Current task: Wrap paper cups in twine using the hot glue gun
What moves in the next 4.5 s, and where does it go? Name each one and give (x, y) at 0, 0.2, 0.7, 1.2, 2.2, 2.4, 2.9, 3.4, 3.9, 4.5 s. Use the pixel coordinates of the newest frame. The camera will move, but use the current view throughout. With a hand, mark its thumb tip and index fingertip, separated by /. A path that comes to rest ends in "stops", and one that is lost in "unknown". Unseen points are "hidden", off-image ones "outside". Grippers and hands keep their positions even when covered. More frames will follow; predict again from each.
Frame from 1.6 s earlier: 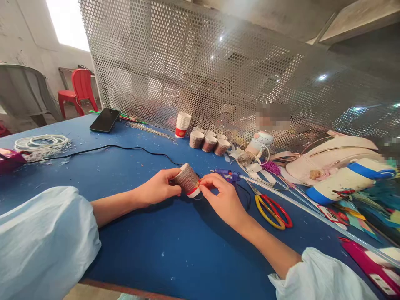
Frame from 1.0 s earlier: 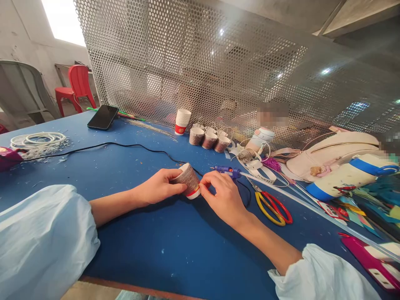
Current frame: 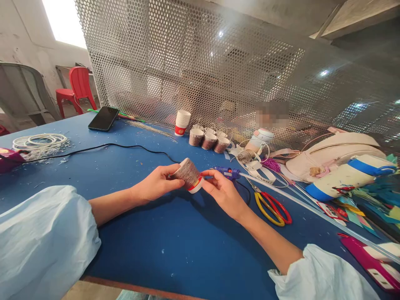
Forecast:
left hand: (187, 184)/(191, 180) (185, 183)/(192, 176) (188, 186)/(193, 182) (187, 190)/(192, 189) (184, 196)/(191, 196) (183, 194)/(193, 191) (183, 185)/(192, 179) (184, 185)/(190, 181) stops
right hand: (201, 182)/(200, 176) (194, 190)/(198, 175) (199, 189)/(198, 174) (201, 186)/(198, 189) (203, 185)/(202, 190) (204, 185)/(203, 189) (226, 191)/(221, 197) (225, 184)/(222, 184) (221, 181)/(230, 196) (226, 179)/(230, 191)

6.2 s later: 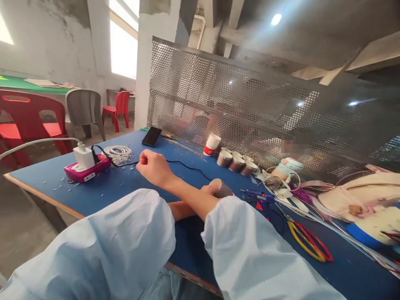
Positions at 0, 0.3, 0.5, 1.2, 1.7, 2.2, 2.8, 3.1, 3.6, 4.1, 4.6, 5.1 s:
blue hot glue gun: (259, 198) (259, 198) (259, 198) (258, 199) (262, 207) (258, 215) (254, 218) (253, 219) (249, 222) (251, 220) (251, 221) (257, 220)
right hand: (140, 165)/(139, 165) (218, 199)/(208, 201) (258, 216)/(257, 225) (255, 203)/(255, 206) (256, 211)/(254, 226) (251, 218)/(252, 225) (246, 220)/(244, 223) (245, 221)/(242, 223) (242, 228)/(242, 228) (242, 226)/(243, 227) (242, 225)/(242, 225) (246, 223)/(244, 223)

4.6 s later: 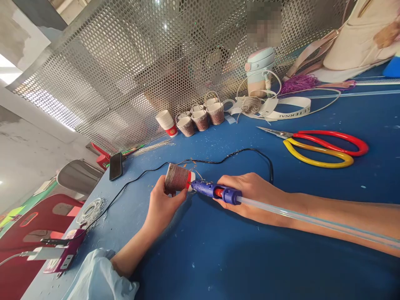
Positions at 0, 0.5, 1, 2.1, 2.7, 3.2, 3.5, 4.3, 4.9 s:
twine-wrapped red and white paper cup: (179, 178) (180, 179) (180, 179) (181, 178) (180, 177) (173, 175) (175, 176) (182, 179) (195, 191)
blue hot glue gun: (218, 192) (220, 188) (223, 180) (226, 156) (226, 153) stops
left hand: (187, 188)/(178, 186) (186, 190)/(178, 187) (186, 191)/(179, 186) (187, 189)/(180, 186) (186, 188)/(179, 185) (181, 183)/(174, 178) (185, 185)/(176, 179) (191, 190)/(185, 182) (200, 201)/(195, 193)
right hand: (220, 197)/(221, 197) (220, 194)/(221, 193) (219, 187)/(228, 192) (220, 163)/(225, 168) (230, 161)/(232, 156) (242, 164)/(264, 165) (231, 194)/(236, 190) (210, 201)/(206, 185) (213, 191)/(215, 196)

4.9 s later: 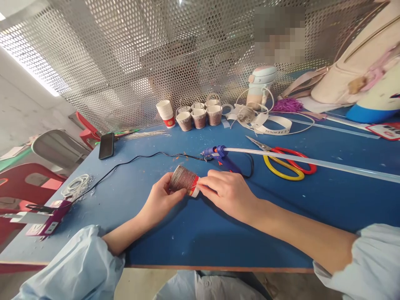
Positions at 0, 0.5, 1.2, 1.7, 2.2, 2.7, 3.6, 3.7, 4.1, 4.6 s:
twine-wrapped red and white paper cup: (185, 181) (188, 185) (188, 184) (187, 183) (187, 185) (186, 185) (186, 179) (184, 175) (176, 172) (172, 170)
left hand: (187, 189)/(184, 182) (190, 195)/(186, 187) (187, 195)/(186, 188) (185, 196)/(182, 192) (183, 196)/(182, 191) (180, 196)/(179, 195) (186, 190)/(187, 188) (184, 185)/(185, 185) (175, 174)/(177, 173) (165, 166)/(170, 165)
right hand: (200, 182)/(200, 187) (200, 183)/(201, 188) (202, 182)/(202, 187) (203, 181)/(202, 185) (202, 182)/(201, 186) (198, 185)/(203, 185) (200, 189)/(199, 189) (200, 189)/(198, 189) (201, 201)/(201, 199) (231, 170)/(251, 174)

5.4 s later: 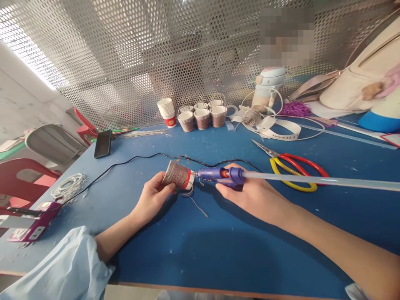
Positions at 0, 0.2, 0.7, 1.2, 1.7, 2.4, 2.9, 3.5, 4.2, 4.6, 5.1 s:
blue hot glue gun: (223, 174) (220, 184) (220, 187) (217, 195) (223, 187) (225, 185) (227, 181) (229, 180) (220, 194) (231, 165) (225, 158)
left hand: (176, 183)/(176, 183) (176, 184)/(176, 184) (177, 185)/(176, 186) (174, 186)/(174, 187) (171, 187)/(173, 189) (169, 188)/(171, 189) (168, 190)/(171, 189) (167, 190)/(170, 188) (171, 189)/(173, 190) (169, 185)/(171, 186) (171, 183)/(173, 184)
right hand: (219, 185)/(222, 182) (214, 191)/(224, 195) (214, 193)/(223, 198) (214, 199)/(224, 202) (216, 193)/(227, 198) (215, 192)/(217, 196) (217, 193)/(222, 197) (220, 190)/(222, 195) (217, 199)/(229, 205) (221, 173)/(225, 181) (227, 167)/(232, 163)

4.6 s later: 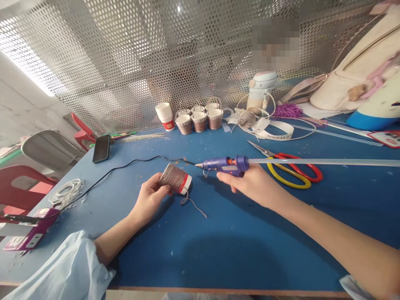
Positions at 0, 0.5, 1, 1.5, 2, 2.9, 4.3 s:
twine-wrapped red and white paper cup: (176, 178) (175, 176) (175, 176) (174, 175) (164, 169) hidden (158, 175)
blue hot glue gun: (228, 165) (223, 159) (217, 156) stops
left hand: (169, 187)/(171, 188) (171, 185)/(172, 186) (172, 184)/(172, 184) (171, 182)/(172, 183) (164, 174)/(163, 169) unknown
right hand: (219, 173)/(223, 181) (225, 168)/(230, 164) (226, 160)/(227, 164) (229, 158)/(229, 165) (231, 153)/(231, 158) (264, 140)/(254, 146) (217, 181)/(218, 187)

